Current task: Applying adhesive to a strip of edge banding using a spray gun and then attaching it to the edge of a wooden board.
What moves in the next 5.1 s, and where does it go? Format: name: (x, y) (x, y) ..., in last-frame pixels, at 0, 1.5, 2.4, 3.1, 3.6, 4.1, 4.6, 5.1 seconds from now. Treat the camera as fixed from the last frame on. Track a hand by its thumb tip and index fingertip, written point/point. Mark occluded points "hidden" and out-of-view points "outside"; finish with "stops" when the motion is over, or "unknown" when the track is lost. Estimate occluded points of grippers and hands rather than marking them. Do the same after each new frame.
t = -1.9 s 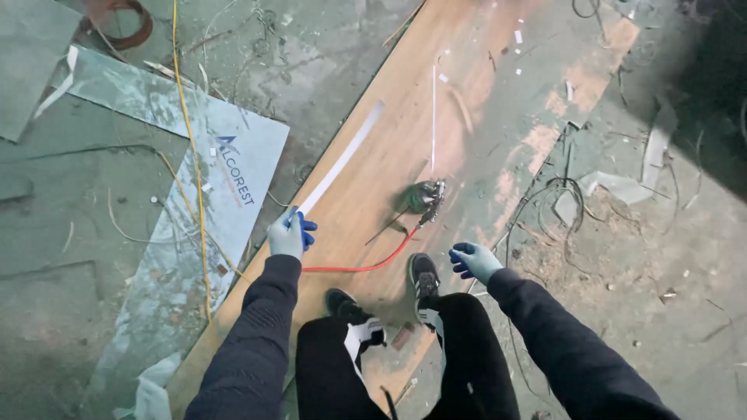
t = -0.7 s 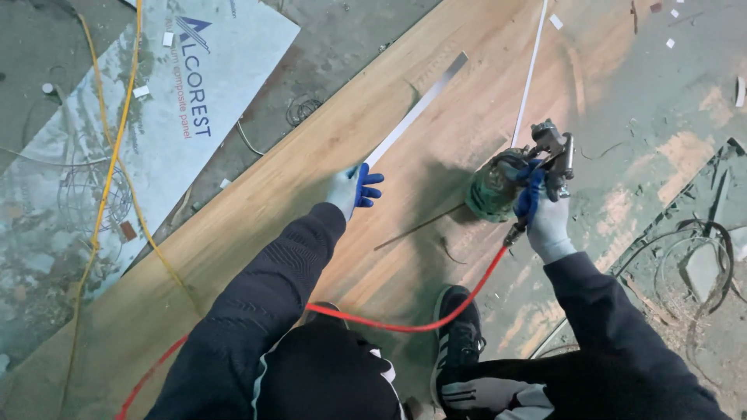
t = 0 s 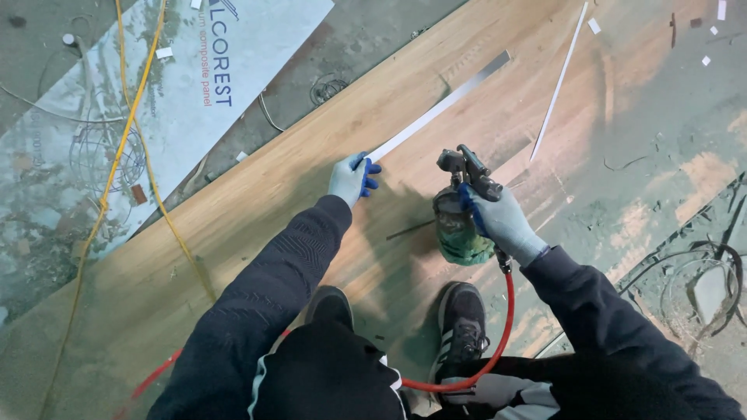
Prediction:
spray gun with green canister and red hose: (465, 208) (439, 217) (470, 198) (448, 212) (447, 215) (499, 190) (481, 206) (494, 201)
left hand: (369, 158)/(367, 153) (359, 244)/(350, 246) (361, 244)/(351, 247) (359, 244)/(350, 249) stops
right hand: (457, 180)/(459, 194) (433, 190)/(436, 205) (470, 164)/(471, 181) (442, 179)/(446, 195) (437, 186)/(443, 202) (508, 164)/(510, 180) (479, 171)/(484, 187) (502, 161)/(504, 179)

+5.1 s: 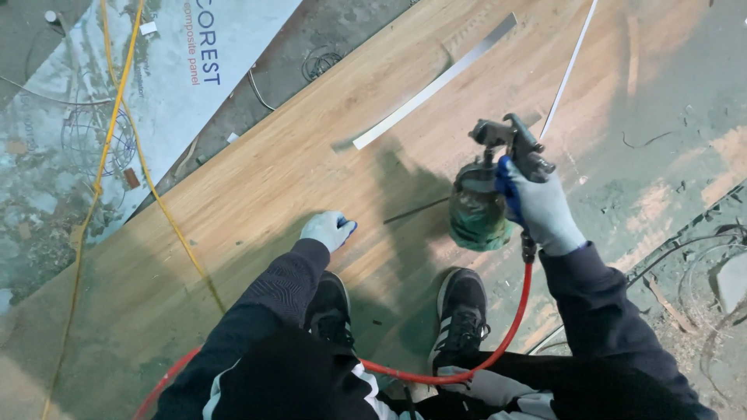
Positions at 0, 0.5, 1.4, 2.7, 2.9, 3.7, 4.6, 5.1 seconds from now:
spray gun with green canister and red hose: (490, 184) (535, 168) (544, 161) (565, 147) (539, 152) (509, 146) (532, 145) (462, 184)
right hand: (504, 140)/(505, 159) (555, 129)/(551, 150) (577, 133)/(578, 149) (599, 121)/(602, 124) (578, 117)/(580, 122) (520, 111)/(522, 130) (557, 109)/(551, 130) (467, 137)/(474, 155)

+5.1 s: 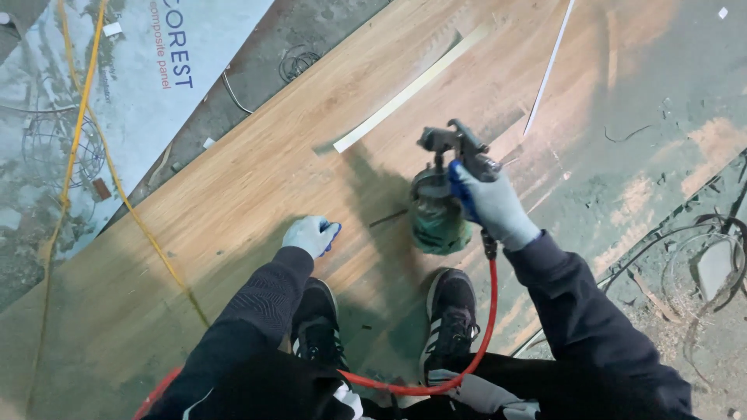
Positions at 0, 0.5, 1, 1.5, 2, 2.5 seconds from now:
spray gun with green canister and red hose: (446, 189) (452, 191) (456, 207) (458, 219) (580, 136) (592, 186)
left hand: (340, 229)/(330, 244) (340, 230)/(332, 244) (339, 233)/(332, 245) (340, 234)/(330, 242) (332, 201)/(306, 175) (346, 153)/(338, 142)
right hand: (449, 140)/(457, 158) (458, 159)/(462, 175) (447, 164)/(454, 186) (468, 197)/(462, 168) (599, 126)/(611, 110) (615, 190)/(634, 182)

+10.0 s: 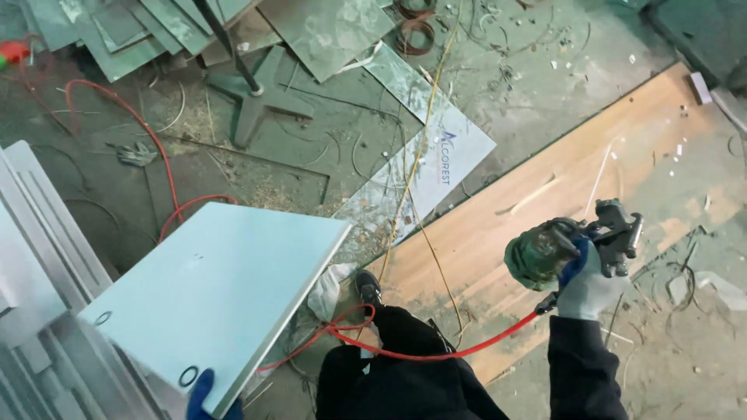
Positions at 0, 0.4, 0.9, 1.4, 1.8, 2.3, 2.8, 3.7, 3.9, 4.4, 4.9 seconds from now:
spray gun with green canister and red hose: (566, 247) (647, 351) (744, 378) (665, 221) (591, 204) (551, 206) (532, 214) (521, 208) (526, 199) (518, 195) (537, 200)
white laminated board: (219, 297) (369, 270) (450, 251) (512, 184) (506, 179) (482, 176) (477, 180) (489, 184) (486, 185) (485, 171) (461, 165)
left hand: (221, 363)/(232, 355) (326, 320)/(322, 305) (434, 288)/(424, 273) (490, 219)/(484, 214) (492, 201)/(488, 200) (459, 197)/(459, 198) (447, 202)/(451, 202) (477, 212)/(479, 211) (478, 215)/(479, 215) (465, 195)/(464, 194) (451, 191)/(449, 188)
right hand: (593, 237)/(608, 226) (663, 350)/(679, 347) outside (694, 220)/(683, 208) (615, 195)/(604, 203) (568, 196)/(559, 198) (541, 202)/(535, 207) (524, 192)/(524, 196) (519, 192)/(521, 196) (524, 183)/(525, 190) (545, 189)/(542, 187)

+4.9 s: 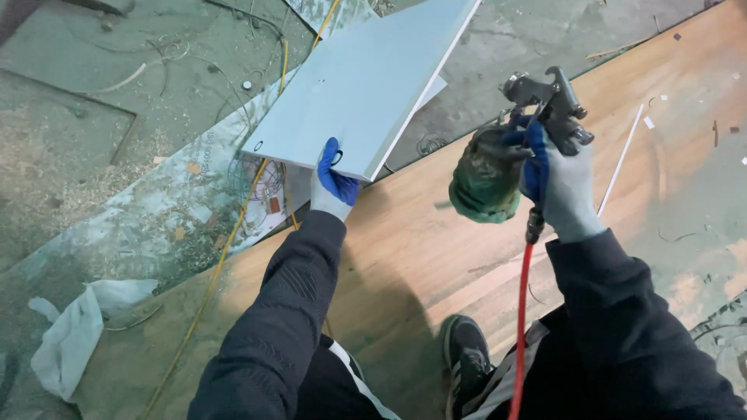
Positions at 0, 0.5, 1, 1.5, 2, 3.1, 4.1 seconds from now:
spray gun with green canister and red hose: (508, 149) (483, 201) (446, 241) (441, 244) (438, 247) (442, 246) (443, 240)
white laminated board: (356, 84) (357, 108) stops
left hand: (333, 140)/(336, 136) (323, 151)/(339, 166) (323, 155)/(336, 170) (327, 158)/(338, 171) (327, 160)/(338, 172) (325, 157)/(336, 171) (322, 156)/(331, 172)
right hand: (528, 115)/(520, 116) (485, 171)/(481, 184) (436, 216)/(442, 227) (429, 226)/(440, 241) (417, 232)/(426, 241) (417, 228)/(423, 238) (428, 220)/(432, 229)

